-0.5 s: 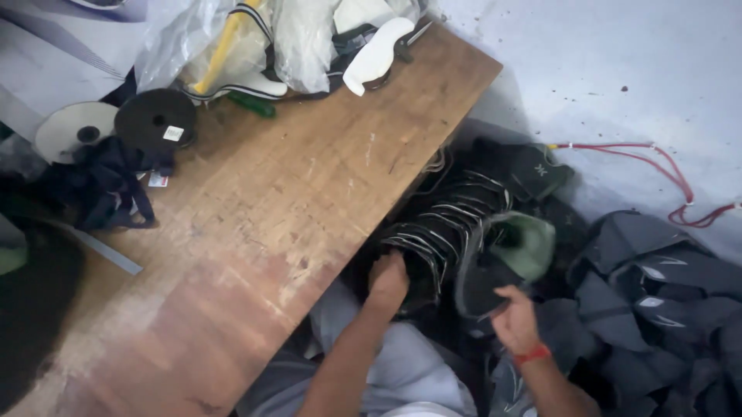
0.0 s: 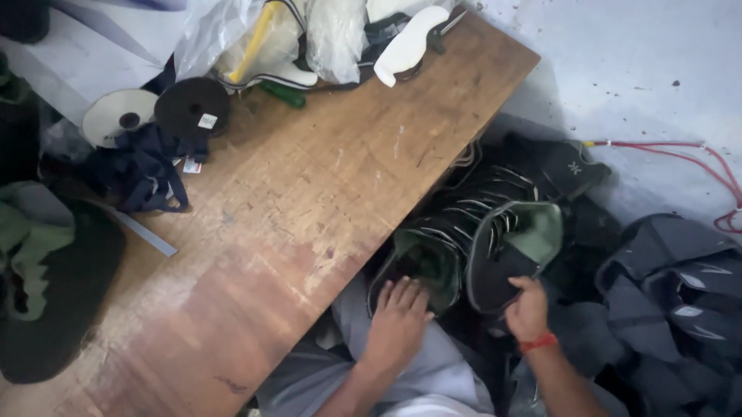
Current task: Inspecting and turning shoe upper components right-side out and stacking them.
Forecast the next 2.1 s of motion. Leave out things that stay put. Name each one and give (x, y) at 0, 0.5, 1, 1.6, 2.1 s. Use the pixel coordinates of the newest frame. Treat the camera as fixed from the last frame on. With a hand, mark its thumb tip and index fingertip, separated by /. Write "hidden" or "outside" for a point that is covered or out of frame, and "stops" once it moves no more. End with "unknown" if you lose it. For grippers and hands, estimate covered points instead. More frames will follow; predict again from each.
black shoe upper with green lining: (514, 255) (476, 224) (439, 247) (439, 247) hidden
nested stack of black shoe uppers: (454, 235) (439, 249) (460, 247) (480, 242) (460, 228)
left hand: (428, 315)/(416, 286) (387, 330)/(391, 316) (274, 309)/(257, 295) (277, 312)/(260, 296) (272, 318)/(257, 305)
right hand: (513, 279)/(511, 275) (467, 259)/(476, 260) (438, 282)/(439, 280) (483, 330)/(480, 329) (395, 271)/(401, 281)

